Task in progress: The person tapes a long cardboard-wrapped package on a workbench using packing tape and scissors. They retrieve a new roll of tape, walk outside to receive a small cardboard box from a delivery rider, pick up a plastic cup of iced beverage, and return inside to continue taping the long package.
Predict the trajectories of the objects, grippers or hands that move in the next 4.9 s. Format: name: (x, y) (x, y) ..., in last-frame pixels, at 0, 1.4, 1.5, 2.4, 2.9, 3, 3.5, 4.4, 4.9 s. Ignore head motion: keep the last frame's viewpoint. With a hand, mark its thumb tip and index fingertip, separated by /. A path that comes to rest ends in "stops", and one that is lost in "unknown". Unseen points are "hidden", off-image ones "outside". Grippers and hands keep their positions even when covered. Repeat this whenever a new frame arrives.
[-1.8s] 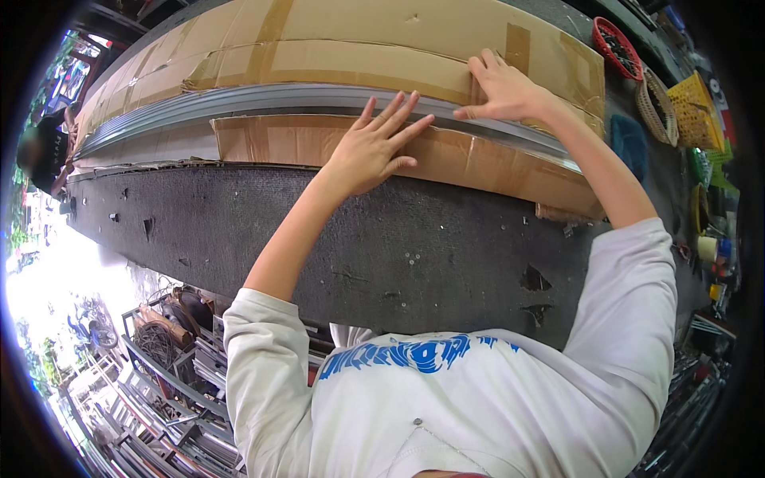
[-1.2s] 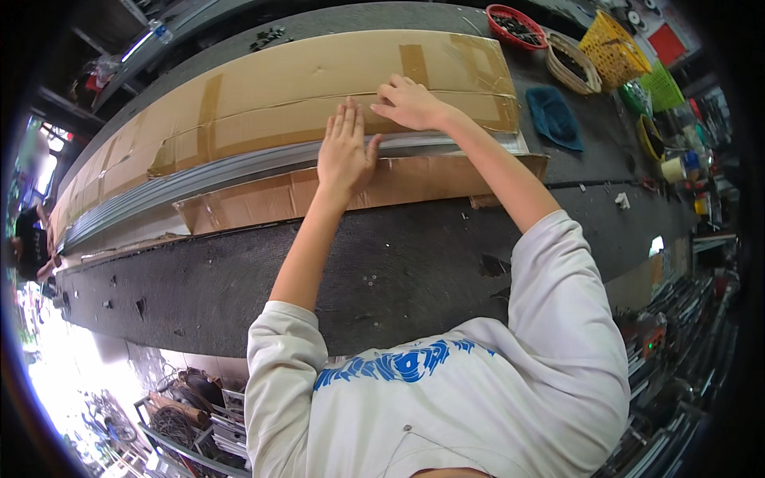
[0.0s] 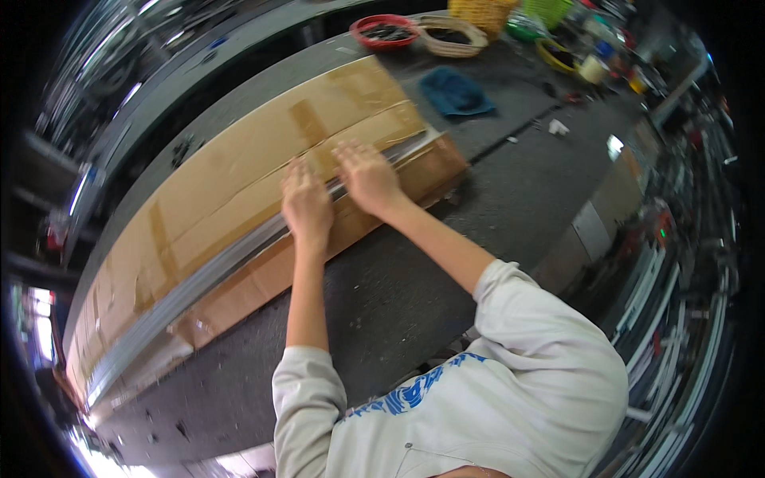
long cardboard-wrapped package: (239, 221) (268, 202) (275, 211) (209, 267) (195, 274) (192, 271) (233, 238) (241, 218) (252, 203)
left hand: (318, 175)/(305, 161) (298, 196)/(281, 178) (300, 196)/(284, 175) (324, 166)/(297, 152) (334, 164)/(301, 151) (335, 165)/(301, 152) (333, 170)/(300, 156) unknown
right hand: (339, 169)/(338, 150) (581, 119)/(577, 117) (580, 120)/(577, 118) (514, 133)/(506, 123) (402, 138)/(401, 112) (403, 140)/(404, 112) (403, 145)/(408, 114) (299, 91)/(303, 79) (289, 93)/(298, 90)

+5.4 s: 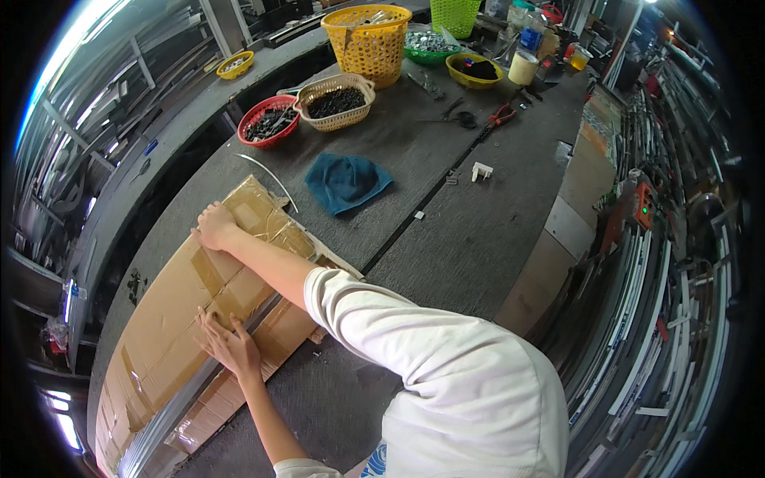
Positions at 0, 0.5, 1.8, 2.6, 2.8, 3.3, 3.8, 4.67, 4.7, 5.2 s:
long cardboard-wrapped package: (197, 341) (190, 360) (172, 403) (174, 409) (168, 408) (155, 444) (194, 365) stops
left hand: (230, 316)/(205, 305) (239, 309)/(214, 301) (232, 318)/(203, 306) (245, 335)/(245, 344) (227, 340)/(240, 351) (195, 397)/(204, 400) outside (436, 362)/(434, 361) (440, 357)/(437, 357) (524, 255)/(517, 250)
right hand: (192, 231)/(205, 223) (197, 225)/(210, 217) (252, 241)/(228, 217) (252, 241)/(229, 226) (236, 225)/(219, 219) (184, 309)/(182, 302) (212, 336)/(183, 319) (517, 349)/(520, 352) (520, 349)/(520, 354) (553, 279)/(548, 285)

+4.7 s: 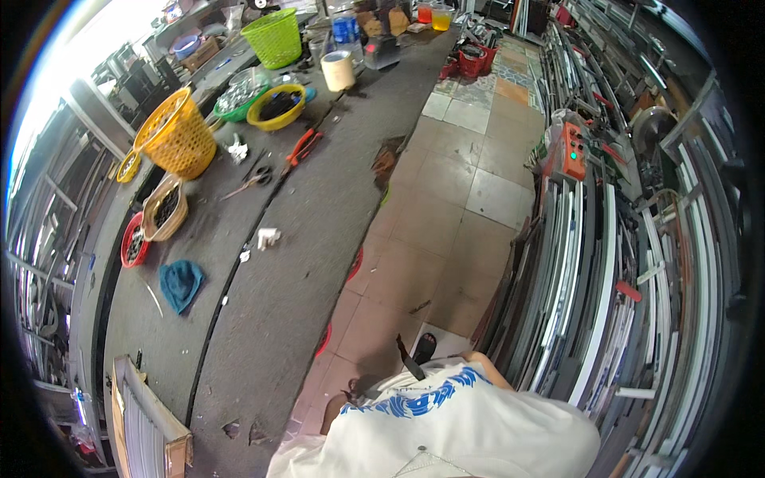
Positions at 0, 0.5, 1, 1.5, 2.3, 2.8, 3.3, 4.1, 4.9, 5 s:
left hand: (353, 391)/(354, 389) (408, 271)/(403, 265) (413, 235)/(406, 236) (456, 150)/(449, 154) (467, 99)/(462, 104) (442, 86)/(440, 92) (359, 57)/(358, 61) (247, 56)/(252, 58) stops
right hand: (447, 360)/(453, 363) (467, 277)/(464, 284) (503, 225)/(501, 229) (524, 149)/(524, 154) (493, 88)/(494, 91) (431, 64)/(431, 68) (381, 52)/(384, 54) (211, 24)/(209, 25) (188, 38)/(184, 38) (189, 35)/(185, 34)

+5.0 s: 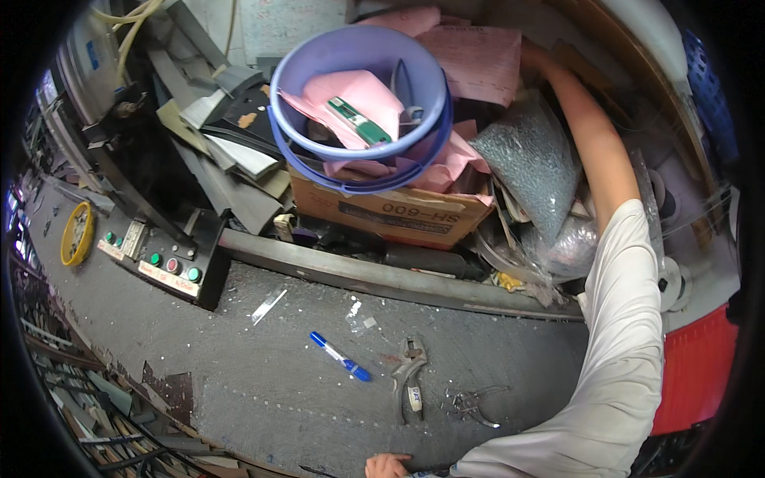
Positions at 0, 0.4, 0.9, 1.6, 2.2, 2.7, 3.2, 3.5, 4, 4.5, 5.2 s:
roll of clear yellowish packing tape: hidden (544, 87) (535, 84) (527, 81) (545, 67) (535, 270) outside hidden hidden hidden hidden
left hand: (387, 451)/(392, 452) (388, 451)/(397, 453) (384, 452)/(396, 453) (385, 450)/(399, 449) (390, 455)/(397, 453) (379, 447)/(389, 444) outside unknown
right hand: (490, 56)/(489, 39) (548, 80)/(555, 70) (564, 98)/(562, 99) (526, 55)/(539, 77) (537, 39)/(541, 40) (596, 193)/(587, 258) outside unknown

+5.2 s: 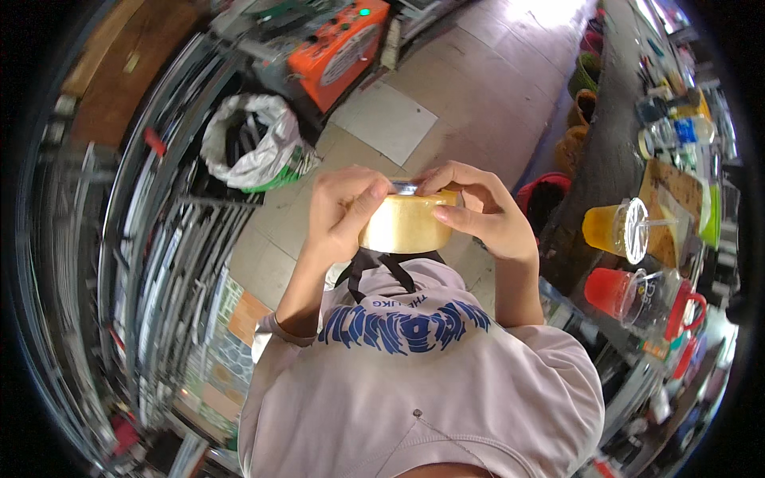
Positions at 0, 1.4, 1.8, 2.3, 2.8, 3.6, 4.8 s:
roll of clear yellowish packing tape: (406, 219) outside outside outside outside outside outside
left hand: (389, 188)/(385, 200) outside outside outside outside outside outside
right hand: (433, 214)/(422, 198) outside outside outside outside outside outside

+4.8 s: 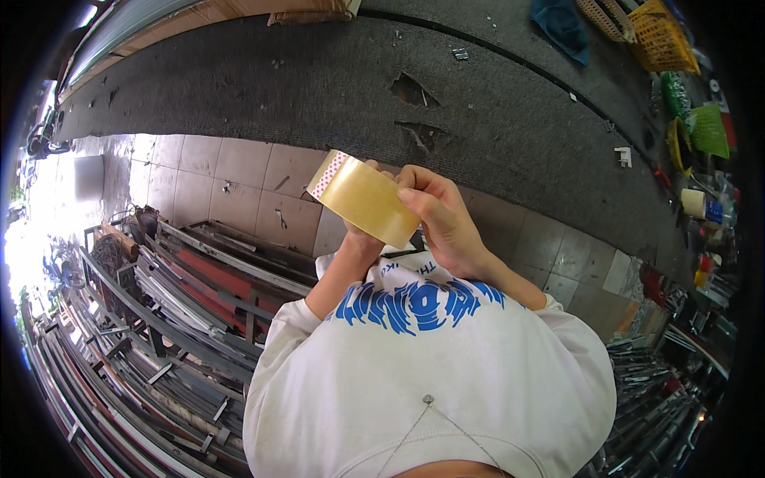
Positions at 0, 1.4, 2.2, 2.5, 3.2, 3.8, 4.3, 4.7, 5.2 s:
roll of clear yellowish packing tape: (365, 198) (406, 147) (405, 147) (404, 149) (414, 174) (410, 70) (237, 65) (262, 80) (274, 56)
left hand: (344, 189)/(366, 181) (382, 150)/(386, 135) (379, 153)/(380, 132) (381, 151)/(381, 134) (385, 175)/(415, 145) (362, 85)/(346, 85) (314, 4)/outside outside outside
right hand: (401, 192)/(403, 203) (392, 179)/(405, 141) (397, 177)/(407, 140) (390, 178)/(402, 141) (449, 139)/(426, 145) (445, 46)/(409, 53) (296, 37)/(351, 9) (266, 27)/outside (258, 84)/(303, 45)

